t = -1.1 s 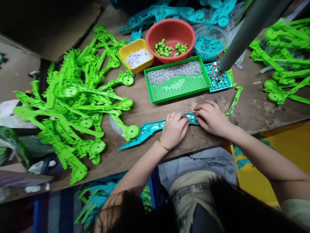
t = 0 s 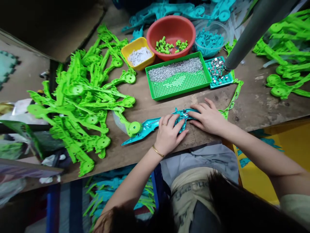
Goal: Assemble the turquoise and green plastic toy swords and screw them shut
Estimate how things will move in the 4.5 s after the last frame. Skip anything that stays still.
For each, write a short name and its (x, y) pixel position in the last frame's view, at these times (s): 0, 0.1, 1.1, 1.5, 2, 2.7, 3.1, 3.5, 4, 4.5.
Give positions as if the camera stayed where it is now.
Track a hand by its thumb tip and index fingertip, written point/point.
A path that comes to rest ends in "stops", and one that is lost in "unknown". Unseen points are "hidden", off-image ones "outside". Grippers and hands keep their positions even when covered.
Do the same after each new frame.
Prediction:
clear plastic blade insert: hidden hidden hidden hidden hidden hidden hidden (257, 32) (260, 92) (247, 95)
left hand: (186, 131)/(184, 121) (189, 132)/(186, 121) (214, 123)/(210, 113) (213, 122)/(211, 113) (210, 119)/(211, 116) (213, 123)/(210, 120) (211, 121)/(209, 118) (227, 121)/(227, 112) (227, 127)/(223, 116) (228, 132)/(222, 114)
right hand: (191, 121)/(189, 115) (191, 121)/(189, 115) (217, 116)/(216, 113) (217, 117)/(213, 115) (217, 118)/(215, 119) (255, 103)/(251, 100) (242, 48)/(244, 45) (249, 56)/(252, 55) (248, 103)/(244, 103) (237, 104)/(237, 105)

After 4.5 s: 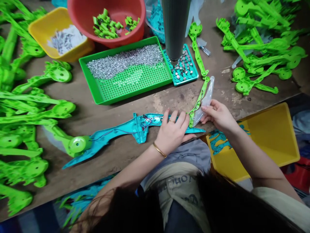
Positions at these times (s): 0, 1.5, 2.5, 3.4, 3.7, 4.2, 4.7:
green arm lower half: (200, 100) (199, 100) (202, 89) stops
clear plastic blade insert: (205, 100) (202, 103) (206, 88) stops
green arm cover half: hidden hidden (249, 76) (253, 96) (203, 104) (205, 98) (198, 98)
left hand: (195, 136)/(189, 116) (190, 131)/(193, 115) (187, 129)/(187, 115) (221, 134)/(218, 102) (194, 117)/(188, 98) (179, 132)/(177, 121) (182, 134)/(178, 121)
right hand: (200, 107)/(203, 106) (206, 80)/(208, 76) (241, 75)/(237, 65) (284, 65)/(278, 73) (195, 127)/(197, 95) (194, 123)/(188, 108) (186, 126)/(179, 113)

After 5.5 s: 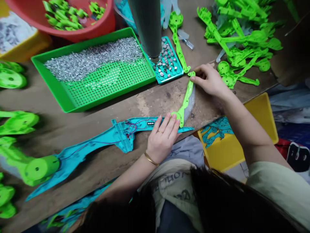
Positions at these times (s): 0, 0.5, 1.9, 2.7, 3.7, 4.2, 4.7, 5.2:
turquoise toy body half with wires and green arm: (123, 135) (116, 137) (120, 139) (121, 140) (132, 140) (142, 138) stops
clear plastic blade insert: (191, 102) (200, 103) (201, 110) hidden (199, 105) (192, 105) stops
green arm cover half: (186, 100) (196, 96) (197, 96) (204, 99) (190, 103) (151, 132) stops
left hand: (178, 134)/(181, 122) (199, 108)/(193, 114) (192, 123)/(185, 124) (181, 126)/(177, 123) (189, 125)/(180, 127) (74, 163)/(79, 160) (139, 153)/(140, 148) (140, 146)/(143, 143)
right hand: (190, 78)/(193, 73) (205, 80)/(207, 65) (194, 100)/(194, 100) (182, 125)/(186, 115) (198, 63)/(197, 70) (180, 99)/(177, 95) (151, 142)/(150, 140) (146, 141)/(145, 137)

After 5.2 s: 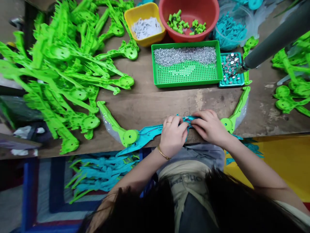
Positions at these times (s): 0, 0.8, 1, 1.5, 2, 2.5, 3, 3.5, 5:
left hand: (187, 127)/(188, 126) (186, 127)/(188, 126) (187, 127)/(189, 127) (189, 139)/(189, 127) (187, 140)/(187, 129) (188, 132)/(188, 120) outside outside (64, 57)/(91, 59)
right hand: (194, 125)/(191, 122) (194, 126)/(190, 125) (193, 124)/(191, 122) (205, 120)/(203, 115) (209, 127)/(206, 123) (209, 120)/(210, 114) unknown

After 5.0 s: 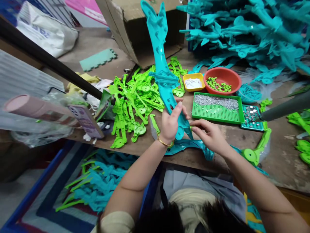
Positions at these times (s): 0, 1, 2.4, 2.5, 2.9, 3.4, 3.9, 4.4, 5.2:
turquoise toy body cover half: (164, 76) (153, 136) (197, 183) (197, 184) (196, 187) (152, 134) (215, 125) (212, 144) (209, 145)
small green peg: (191, 128) (210, 148) outside outside hidden hidden hidden hidden hidden
small green peg: hidden hidden (181, 122) (182, 123) (188, 128) hidden hidden hidden hidden
left hand: (183, 102)/(184, 101) (92, 64)/(114, 68) (160, 122)/(177, 114) (161, 124)/(178, 115) (170, 125)/(187, 124) (127, 135)/(149, 131) (168, 147)/(162, 148) (157, 154)/(158, 153) (151, 150)/(164, 158)
right hand: (192, 128)/(189, 126) (206, 133)/(210, 144) (183, 124)/(181, 121) (184, 126)/(182, 124) (195, 136)/(192, 125) (219, 179)/(208, 157) (240, 155)/(237, 131) (244, 162)/(237, 138) (240, 165)/(233, 143)

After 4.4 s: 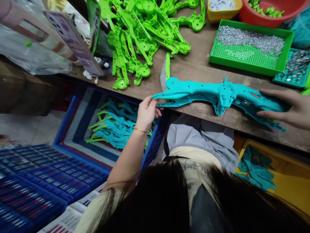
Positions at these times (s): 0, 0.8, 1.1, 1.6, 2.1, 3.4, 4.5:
clear plastic blade insert: (307, 97) (307, 97) (307, 97) (299, 104) (293, 109) outside outside
green arm cover half: (295, 97) (295, 97) (295, 97) (295, 97) (294, 103) outside outside
turquoise toy body cover half: (225, 95) (220, 98) (222, 97) (219, 98) (204, 95) (221, 92) (216, 105)
left hand: (158, 97)/(160, 99) (152, 93)/(166, 103) (151, 93)/(168, 102) (169, 85)/(166, 77) (271, 114)/(250, 106) (285, 116)/(253, 109) (277, 90)/(252, 96)
right hand: (260, 113)/(258, 92) (251, 118)/(251, 97) (254, 115)/(252, 94) (285, 103)/(292, 89) (286, 110)/(283, 112) (302, 128)/(287, 129) (305, 108)/(288, 109)

